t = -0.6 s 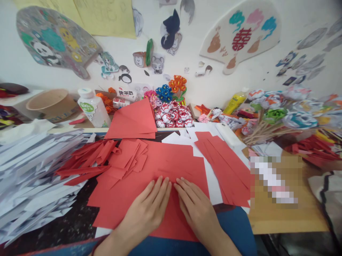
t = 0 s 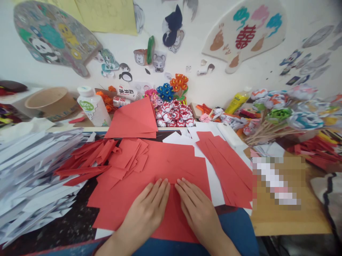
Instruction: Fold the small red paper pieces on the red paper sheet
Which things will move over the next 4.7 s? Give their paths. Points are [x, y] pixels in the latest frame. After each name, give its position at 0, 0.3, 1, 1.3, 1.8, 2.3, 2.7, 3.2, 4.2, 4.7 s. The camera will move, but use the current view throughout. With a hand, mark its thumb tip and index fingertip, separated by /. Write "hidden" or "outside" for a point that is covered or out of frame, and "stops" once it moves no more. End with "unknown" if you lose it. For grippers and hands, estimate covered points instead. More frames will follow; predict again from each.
small red paper piece: [172, 186] [173, 186] [173, 186] [173, 187] [171, 188] [176, 185] [178, 176] [169, 178] [176, 164] [172, 172]
left hand: [160, 201]/[170, 187] [160, 201]/[171, 186] [161, 198]/[172, 185] [160, 197]/[172, 185] [158, 199]/[169, 185] [161, 193]/[167, 185] [164, 182]/[165, 187] [170, 166]/[168, 174] [176, 176]/[176, 177] [169, 172]/[169, 182]
right hand: [187, 197]/[176, 185] [186, 197]/[175, 185] [188, 198]/[175, 183] [189, 199]/[175, 184] [189, 199]/[174, 184] [202, 198]/[186, 184] [198, 176]/[192, 169] [173, 162]/[175, 169] [177, 167]/[173, 159] [178, 168]/[170, 164]

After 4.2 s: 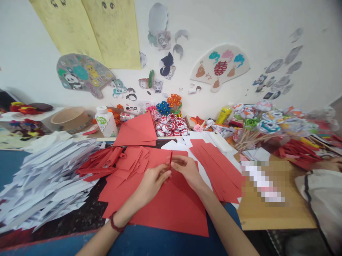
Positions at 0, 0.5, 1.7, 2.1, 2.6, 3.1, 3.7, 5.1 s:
small red paper piece: [170, 162] [167, 169] [170, 183] stops
left hand: [171, 171]/[171, 174] [165, 169]/[166, 179] [162, 170]/[162, 173] [163, 168]/[164, 170] [166, 170]/[167, 173] [164, 172]/[168, 169] [164, 174]/[169, 171] [159, 182]/[168, 173]
right hand: [170, 163]/[169, 159] [171, 163]/[166, 162] [172, 168]/[173, 172] [174, 169]/[172, 171] [174, 168]/[172, 171] [174, 169]/[171, 173] [176, 171]/[170, 170] [180, 176]/[169, 168]

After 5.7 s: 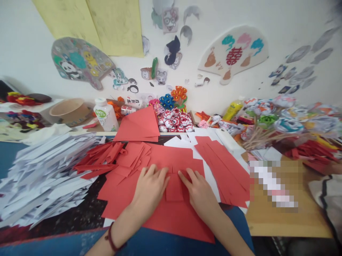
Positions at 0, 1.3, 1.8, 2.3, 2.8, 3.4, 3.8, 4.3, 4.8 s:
small red paper piece: [174, 185] [168, 172] [171, 185] [170, 188] stops
left hand: [166, 177]/[167, 172] [163, 165]/[160, 167] [163, 173]/[163, 177] [165, 175]/[169, 173] [163, 175]/[169, 172] [164, 178]/[169, 174] [165, 179]/[169, 177] [161, 183]/[168, 173] [165, 172]/[161, 176]
right hand: [195, 185]/[179, 172] [175, 184]/[176, 181] [175, 171]/[176, 179] [176, 174]/[171, 173] [178, 175]/[170, 171] [177, 174]/[170, 172] [177, 175]/[169, 174] [179, 181]/[173, 174] [179, 182]/[173, 177]

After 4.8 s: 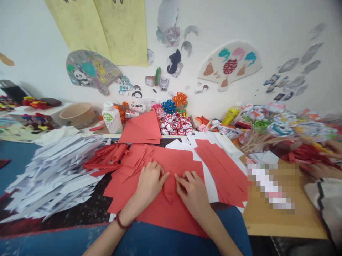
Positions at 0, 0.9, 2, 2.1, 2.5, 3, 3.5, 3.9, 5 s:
small red paper piece: [170, 188] [171, 173] stops
left hand: [167, 172]/[163, 176] [165, 174]/[162, 169] [166, 166]/[170, 167] [166, 166]/[171, 167] [167, 173]/[170, 171] [166, 173]/[170, 171] [164, 176]/[169, 170] [165, 176]/[165, 173] [164, 170]/[163, 173]
right hand: [180, 182]/[175, 177] [181, 173]/[181, 176] [180, 167]/[176, 169] [180, 167]/[176, 169] [181, 170]/[176, 172] [182, 172]/[177, 175] [182, 180]/[176, 169] [181, 179]/[179, 176] [180, 173]/[182, 176]

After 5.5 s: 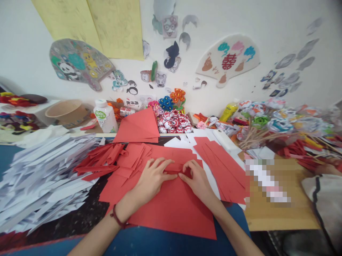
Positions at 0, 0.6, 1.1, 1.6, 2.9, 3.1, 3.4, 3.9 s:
small red paper piece: [174, 173] [173, 172] [173, 173] [173, 173] [108, 146] [111, 142] stops
small red paper piece: hidden hidden hidden hidden hidden hidden [144, 170] [174, 187]
left hand: [161, 176]/[177, 177] [169, 166]/[167, 165] [171, 172]/[167, 171] [164, 178]/[163, 180] [125, 159]/[123, 154] [132, 164]/[130, 164] [146, 176]/[153, 169] [166, 187]/[166, 189]
right hand: [183, 173]/[185, 173] [183, 173]/[180, 170] [179, 173]/[180, 172] [184, 176]/[180, 178] [183, 172]/[179, 174] [184, 172]/[180, 175] [182, 174]/[179, 163] [182, 186]/[182, 191]

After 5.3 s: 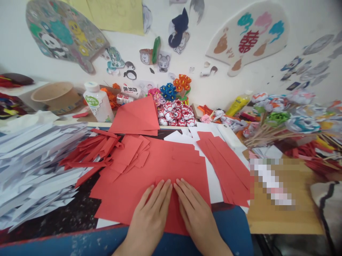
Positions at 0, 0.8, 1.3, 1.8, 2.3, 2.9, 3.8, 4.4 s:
small red paper piece: [173, 186] [173, 186] [168, 189] [164, 191] [180, 188] [180, 171] [173, 176] [171, 189]
left hand: [164, 206]/[173, 188] [165, 205]/[173, 188] [154, 201]/[163, 188] [148, 209]/[156, 190] [172, 188]/[171, 181] [168, 175]/[171, 176] [169, 173]/[169, 183] [165, 172]/[164, 177]
right hand: [185, 200]/[176, 184] [185, 200]/[174, 185] [180, 198]/[173, 185] [182, 196]/[173, 186] [200, 198]/[190, 187] [194, 169]/[188, 160] [178, 169]/[176, 178] [175, 171]/[178, 177]

